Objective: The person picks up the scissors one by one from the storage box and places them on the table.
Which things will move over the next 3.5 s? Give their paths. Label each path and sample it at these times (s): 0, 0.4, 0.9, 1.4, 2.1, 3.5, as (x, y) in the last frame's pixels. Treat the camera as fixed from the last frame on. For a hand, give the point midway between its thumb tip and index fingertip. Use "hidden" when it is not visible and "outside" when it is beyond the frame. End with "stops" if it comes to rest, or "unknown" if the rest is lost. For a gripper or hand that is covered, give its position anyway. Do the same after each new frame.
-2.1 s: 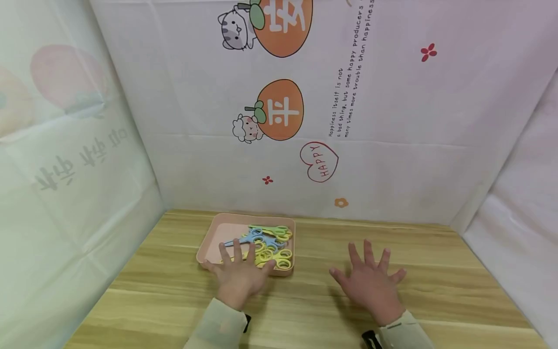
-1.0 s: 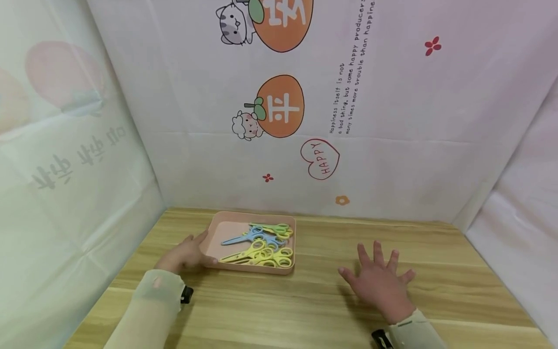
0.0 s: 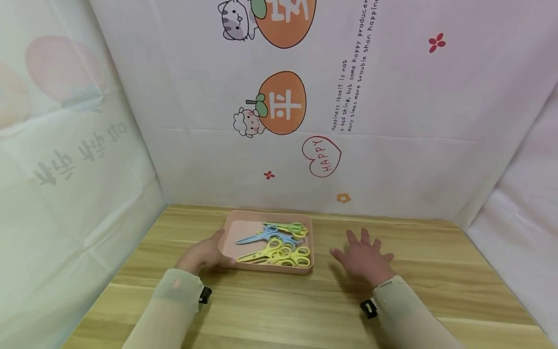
yellow scissors: (286, 258) (286, 258) (286, 258) (286, 258) (292, 258) (299, 239)
right hand: (344, 239) (325, 233) (307, 241) (301, 249) (299, 252) (318, 237)

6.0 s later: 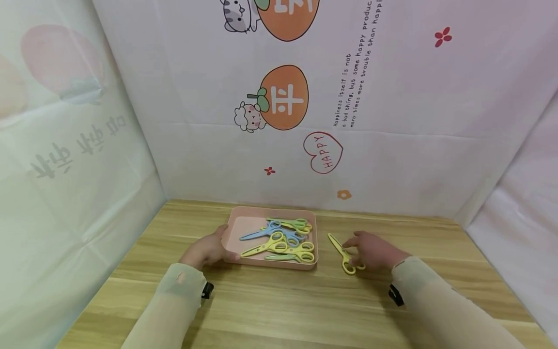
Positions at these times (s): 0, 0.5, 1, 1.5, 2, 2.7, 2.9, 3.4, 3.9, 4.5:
yellow scissors: (345, 255) (345, 254) (364, 251) (387, 249) (409, 250) (418, 251) stops
right hand: (352, 256) (352, 261) (369, 258) (391, 256) (414, 257) (423, 257) (423, 256) (390, 239) (344, 236) (307, 230)

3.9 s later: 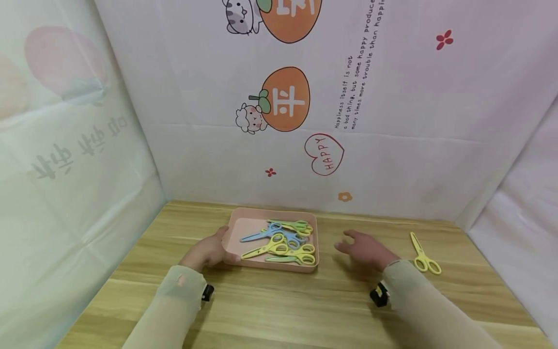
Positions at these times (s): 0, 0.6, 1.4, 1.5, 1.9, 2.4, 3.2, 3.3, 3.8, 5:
yellow scissors: (269, 247) (269, 247) (271, 254) (271, 256) (277, 254) (277, 254) (287, 254) (288, 254) (293, 246) (341, 219)
right hand: (345, 238) (308, 232) (290, 247) (291, 251) (302, 239) (303, 241) (316, 244) (317, 244) (318, 241) (356, 232)

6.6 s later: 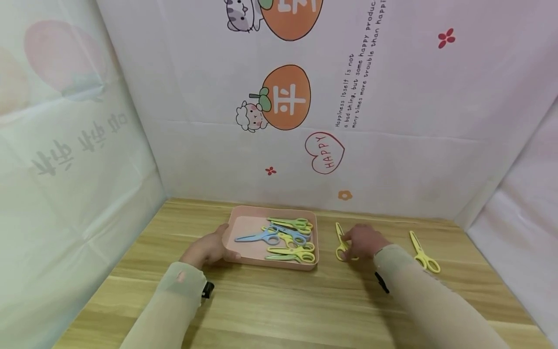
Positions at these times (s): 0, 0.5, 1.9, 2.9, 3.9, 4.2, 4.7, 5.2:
yellow scissors: (343, 243) (369, 246) (396, 249) (384, 243) stops
right hand: (347, 249) (372, 252) (399, 254) (372, 227) (280, 247) (283, 243) (290, 228) (287, 231)

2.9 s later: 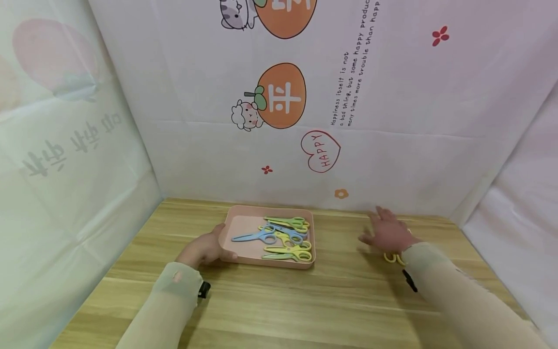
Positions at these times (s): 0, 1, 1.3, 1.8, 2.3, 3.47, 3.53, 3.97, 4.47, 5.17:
blue scissors: (258, 236) (258, 236) (258, 236) (258, 236) (258, 236) (267, 232) (272, 230) (294, 218) (311, 226) (332, 236)
right hand: (368, 225) (277, 246) (280, 242) (287, 227) (283, 230) (294, 226) (297, 225) (317, 222) unknown

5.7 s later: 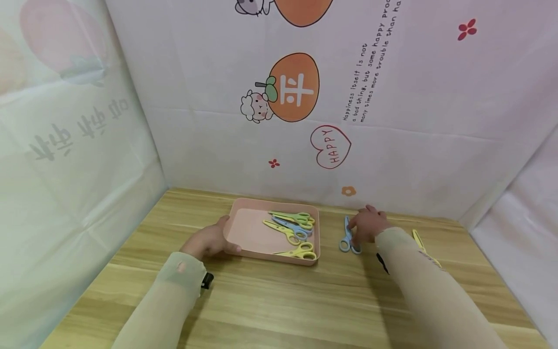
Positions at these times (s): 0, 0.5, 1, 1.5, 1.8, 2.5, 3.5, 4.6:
blue scissors: (349, 238) (368, 241) (372, 241) (370, 237) stops
yellow scissors: (297, 252) (297, 252) (297, 252) (297, 252) (297, 252) (282, 246) (287, 243) hidden
right hand: (354, 236) (373, 240) (377, 241) (369, 226) (328, 229) (299, 256) (320, 248) unknown

